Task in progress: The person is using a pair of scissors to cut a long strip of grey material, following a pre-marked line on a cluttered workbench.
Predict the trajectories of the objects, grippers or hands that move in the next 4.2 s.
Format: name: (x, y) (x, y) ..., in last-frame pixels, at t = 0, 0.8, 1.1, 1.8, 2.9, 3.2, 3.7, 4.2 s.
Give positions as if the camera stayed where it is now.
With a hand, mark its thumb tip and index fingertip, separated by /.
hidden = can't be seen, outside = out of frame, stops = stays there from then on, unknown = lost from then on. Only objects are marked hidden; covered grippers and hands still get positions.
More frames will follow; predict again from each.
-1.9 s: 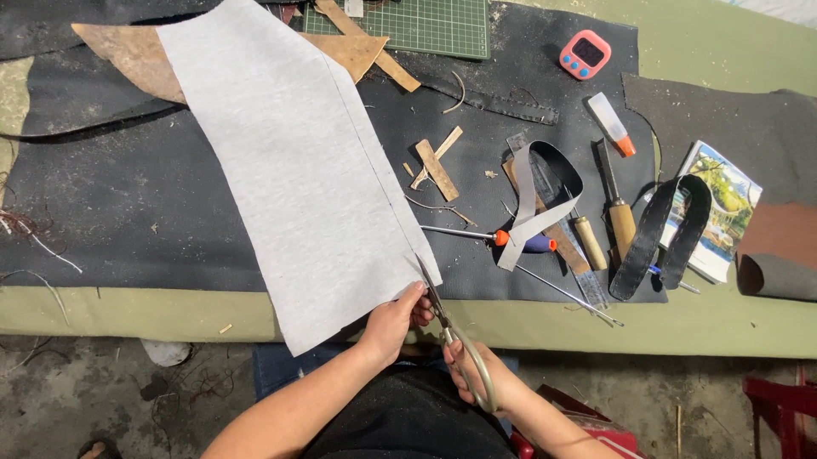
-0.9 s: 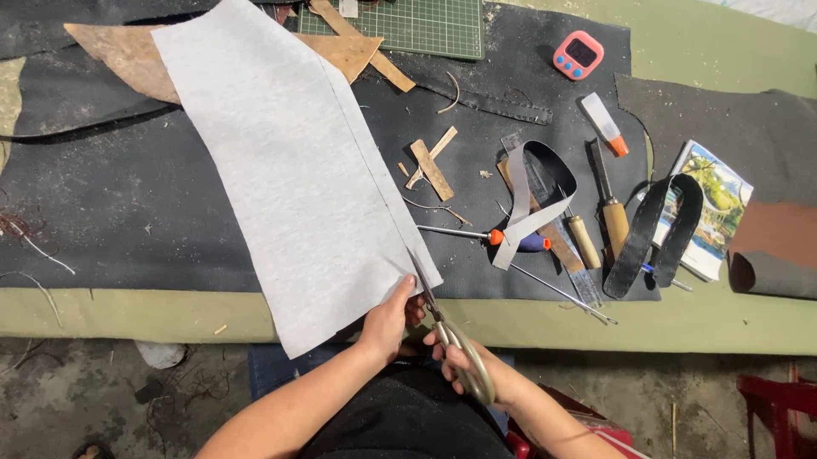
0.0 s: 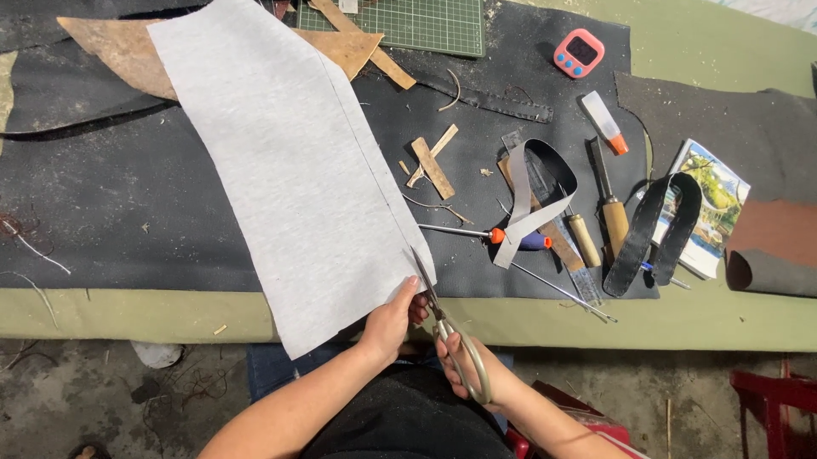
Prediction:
large metal scissors: (443, 324) (444, 316) (437, 302) (439, 298) (441, 314) (445, 320) (443, 323) (449, 317)
grey sheet with black reverse side: (294, 172) (294, 171) (294, 171) (295, 171) (299, 177) (303, 186) (306, 193) (307, 192)
left hand: (414, 277)/(427, 302) (415, 279)/(425, 308) (414, 280)/(429, 307) (415, 280)/(427, 311) (406, 278)/(425, 310) (421, 308)/(422, 315) (432, 354)/(425, 334) (398, 289)/(401, 306)
right hand: (453, 332)/(440, 356) (457, 325)/(431, 345) (443, 329)/(426, 322) (451, 310)/(435, 329) (442, 328)/(441, 344) (448, 338)/(444, 347) (446, 339)/(443, 350) (461, 342)/(434, 333)

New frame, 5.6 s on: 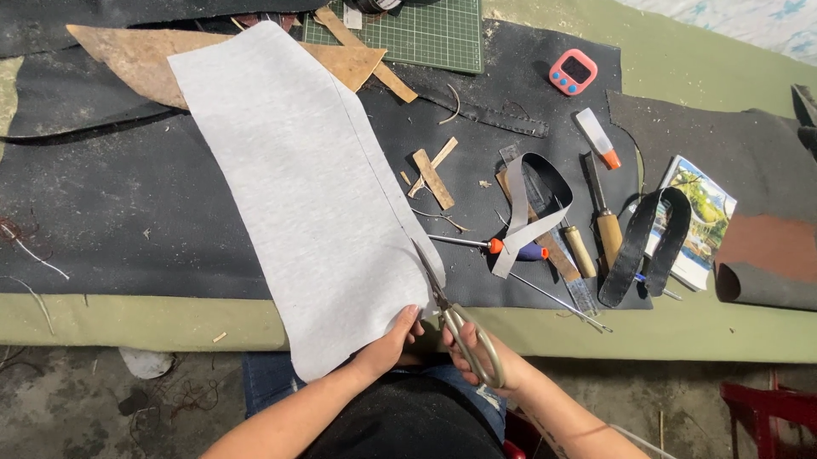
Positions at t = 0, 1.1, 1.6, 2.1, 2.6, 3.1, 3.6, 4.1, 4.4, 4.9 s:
large metal scissors: (447, 309) (445, 302) (447, 305) (449, 306) (445, 295) (443, 291) (446, 291) (448, 297) (449, 309) (445, 321)
grey sheet with black reverse side: (305, 195) (306, 194) (307, 195) (309, 197) (309, 196) (309, 197) (312, 200) (314, 203) (314, 209) (319, 210)
left hand: (411, 307)/(419, 333) (412, 310)/(420, 335) (414, 310)/(427, 328) (417, 310)/(427, 329) (419, 309)/(429, 339) (417, 313)/(435, 311) (420, 311)/(432, 308) (441, 352)/(447, 329) (424, 354)/(427, 334) (393, 295)/(389, 252)
right hand: (470, 326)/(446, 344) (471, 317)/(443, 339) (457, 311)/(451, 340) (452, 309)/(451, 343) (454, 301)/(441, 318) (452, 291)/(441, 323) (446, 290)/(448, 324) (441, 306)/(441, 320) (442, 317)/(441, 337) (445, 335)/(441, 355)

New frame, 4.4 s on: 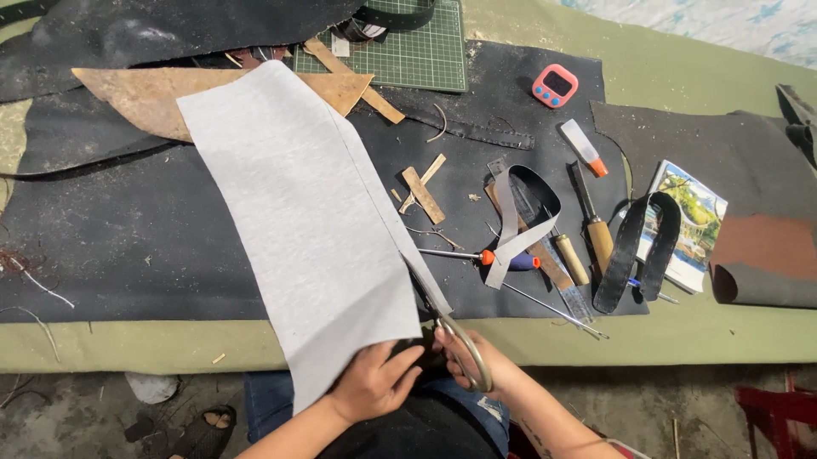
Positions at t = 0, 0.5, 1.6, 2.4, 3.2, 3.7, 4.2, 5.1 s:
large metal scissors: (442, 321) (439, 334) (429, 329) (427, 324) (427, 324) (427, 317) stops
left hand: (417, 367)/(419, 347) (386, 310)/(381, 267) (386, 287)/(396, 283) (394, 291)/(401, 283) (394, 294)/(403, 284) (395, 295)/(403, 284) (394, 302)/(402, 288) (396, 303)/(406, 289)
right hand: (435, 330)/(436, 350) (439, 348)/(436, 368) (435, 349)/(416, 344) (435, 331)/(422, 353) (425, 328)/(429, 363) (425, 334)/(410, 340) (426, 334)/(423, 345) (424, 320)/(422, 346)

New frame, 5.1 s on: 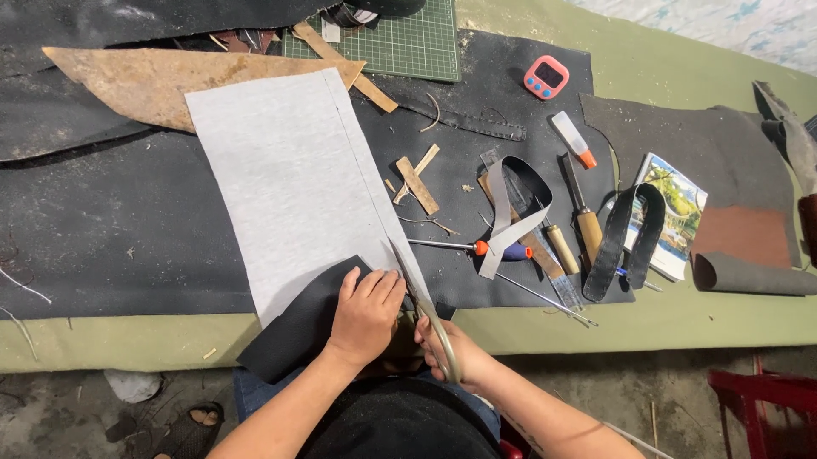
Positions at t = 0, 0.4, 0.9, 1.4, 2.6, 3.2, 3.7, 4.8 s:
grey sheet with black reverse side: (304, 235) (305, 236) (306, 238) (310, 240) (310, 222) (315, 228) (321, 240) (326, 244)
left hand: (393, 297)/(402, 283) (393, 296)/(402, 282) (397, 302)/(404, 286) (396, 301)/(407, 288) (347, 261)/(346, 237) (389, 282)/(397, 257) (387, 264)/(395, 262) (399, 277)/(405, 268)
right hand: (420, 314)/(418, 340) (418, 315)/(415, 340) (425, 311)/(411, 324) (425, 307)/(421, 335) (418, 314)/(420, 341) (430, 309)/(418, 334) (434, 328)/(410, 325) (431, 322)/(416, 329)

